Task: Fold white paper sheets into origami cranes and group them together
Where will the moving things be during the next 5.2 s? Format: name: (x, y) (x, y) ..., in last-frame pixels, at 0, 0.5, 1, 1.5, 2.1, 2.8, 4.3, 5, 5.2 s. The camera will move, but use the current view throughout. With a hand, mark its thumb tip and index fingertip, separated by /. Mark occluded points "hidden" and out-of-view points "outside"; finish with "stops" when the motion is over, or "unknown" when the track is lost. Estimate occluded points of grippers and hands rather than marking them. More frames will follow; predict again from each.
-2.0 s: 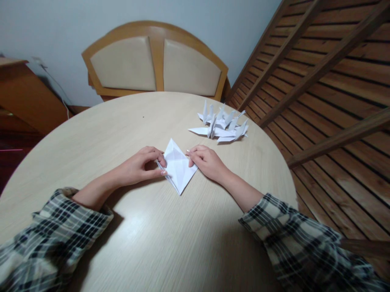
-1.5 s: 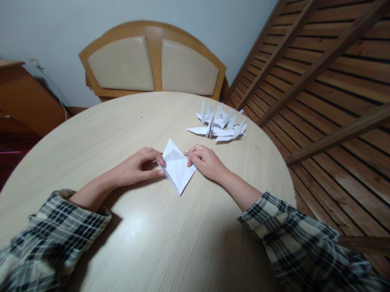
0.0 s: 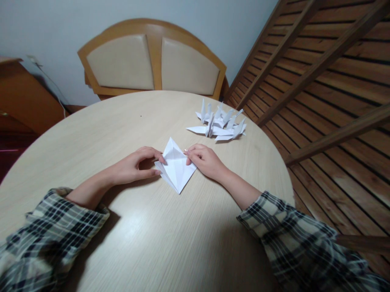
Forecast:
partly folded white paper sheet: (176, 165) (174, 165) (174, 164) (172, 164) (171, 161) (171, 159) (171, 157) (175, 157) (175, 157)
left hand: (160, 171)/(164, 165) (155, 169)/(165, 162) (154, 167)/(165, 161) (158, 162)/(164, 159) (160, 157)/(156, 164) (159, 154)/(154, 162) (153, 140)/(156, 155) (159, 148)/(163, 154) (161, 148)/(164, 156)
right hand: (185, 152)/(187, 166) (186, 153)/(184, 162) (185, 152)/(182, 161) (185, 149)/(180, 161) (185, 158)/(183, 162) (186, 153)/(192, 162) (186, 152)/(192, 161) stops

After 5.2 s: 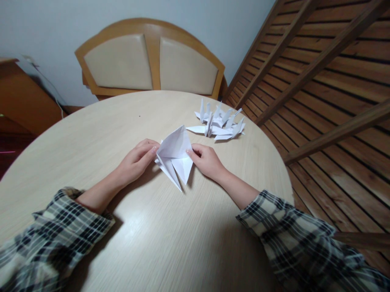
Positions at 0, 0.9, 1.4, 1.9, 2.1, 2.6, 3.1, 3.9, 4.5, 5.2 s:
partly folded white paper sheet: (174, 157) (174, 162) (172, 164) (173, 161) (172, 160) (171, 160) (169, 160) (169, 163) (171, 166) (174, 168)
left hand: (160, 148)/(163, 156) (168, 158)/(166, 161) (166, 158)/(160, 163) (164, 156)/(158, 162) (161, 155)/(156, 162) (162, 155)/(154, 163) (161, 155)/(156, 161) (163, 156)/(158, 162) (165, 158)/(163, 162) (166, 159)/(166, 162)
right hand: (186, 151)/(194, 159) (183, 155)/(185, 162) (182, 154)/(190, 163) (184, 152)/(191, 162) (187, 148)/(184, 157) (188, 155)/(180, 155) (184, 156)/(180, 162) (178, 160)/(179, 160) (179, 162)/(185, 162) (177, 157)/(182, 162)

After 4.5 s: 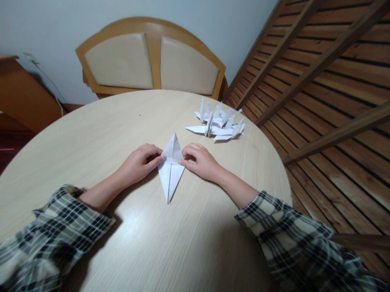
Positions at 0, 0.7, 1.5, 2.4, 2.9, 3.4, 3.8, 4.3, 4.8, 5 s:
partly folded white paper sheet: (171, 165) (173, 168) (173, 174) (170, 178) (170, 179) (174, 162) stops
left hand: (165, 157)/(163, 161) (166, 159)/(165, 162) (168, 162)/(167, 165) (169, 164)/(168, 169) (170, 165)/(168, 169) (173, 170)/(169, 166) (174, 176)/(169, 169) (170, 170)/(168, 165) stops
right hand: (179, 162)/(184, 162) (177, 157)/(182, 162) (177, 156)/(183, 161) (180, 152)/(189, 160) (183, 148)/(188, 156) (193, 141)/(197, 150) (196, 144)/(198, 150) (195, 151)/(187, 148) (186, 165)/(179, 166) (185, 167)/(179, 166)

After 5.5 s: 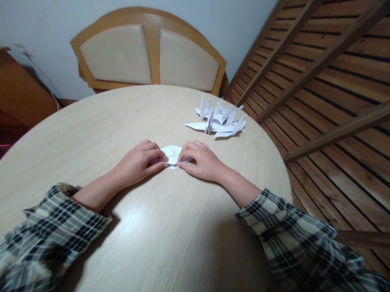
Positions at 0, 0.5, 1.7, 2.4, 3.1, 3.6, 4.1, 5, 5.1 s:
left hand: (167, 164)/(166, 162) (165, 161)/(165, 163) (162, 160)/(171, 162) (166, 165)/(172, 163) (161, 159)/(164, 158) (167, 159)/(165, 156) (166, 163)/(168, 155) (161, 159)/(172, 156) (161, 159)/(172, 156)
right hand: (178, 164)/(178, 163) (179, 159)/(181, 162) (184, 157)/(182, 157) (191, 157)/(182, 162) (184, 165)/(173, 172) (178, 175)/(166, 184) (187, 158)/(174, 160) (182, 166)/(173, 168) (180, 167)/(173, 168)

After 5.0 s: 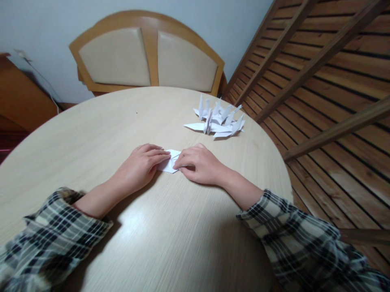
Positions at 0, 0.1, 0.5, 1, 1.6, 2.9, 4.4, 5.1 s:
left hand: (161, 161)/(172, 158) (161, 161)/(172, 158) (164, 162)/(173, 159) (170, 164)/(173, 160) (169, 165)/(172, 159) (164, 163)/(174, 158) (173, 172)/(179, 160) (164, 167)/(174, 159)
right hand: (182, 168)/(174, 170) (180, 169)/(173, 170) (177, 170)/(176, 170) (178, 165)/(177, 168) (180, 163)/(178, 166) (177, 167)/(173, 167) (173, 168)/(177, 165) (175, 173)/(174, 162)

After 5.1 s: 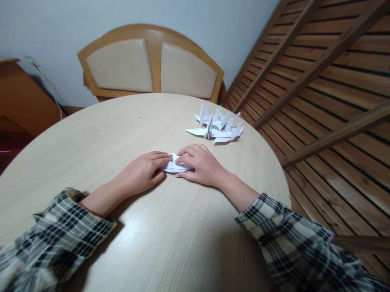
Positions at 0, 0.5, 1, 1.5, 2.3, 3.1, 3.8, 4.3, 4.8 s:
partly folded white paper sheet: (173, 165) (173, 162) (175, 166) (177, 168) (180, 168) (181, 169) (179, 169) stops
left hand: (165, 170)/(175, 162) (165, 164)/(173, 162) (167, 163)/(162, 168) (168, 162)/(157, 172) (171, 170)/(173, 171) (170, 170)/(174, 171) (178, 183)/(175, 171) (178, 181)/(175, 171) (177, 176)/(174, 173)
right hand: (176, 176)/(175, 165) (182, 162)/(175, 161) (179, 159)/(184, 166) (180, 155)/(188, 165) (181, 157)/(187, 162) (188, 150)/(195, 156) (184, 157)/(188, 159) (176, 189)/(182, 173) (177, 182)/(184, 173)

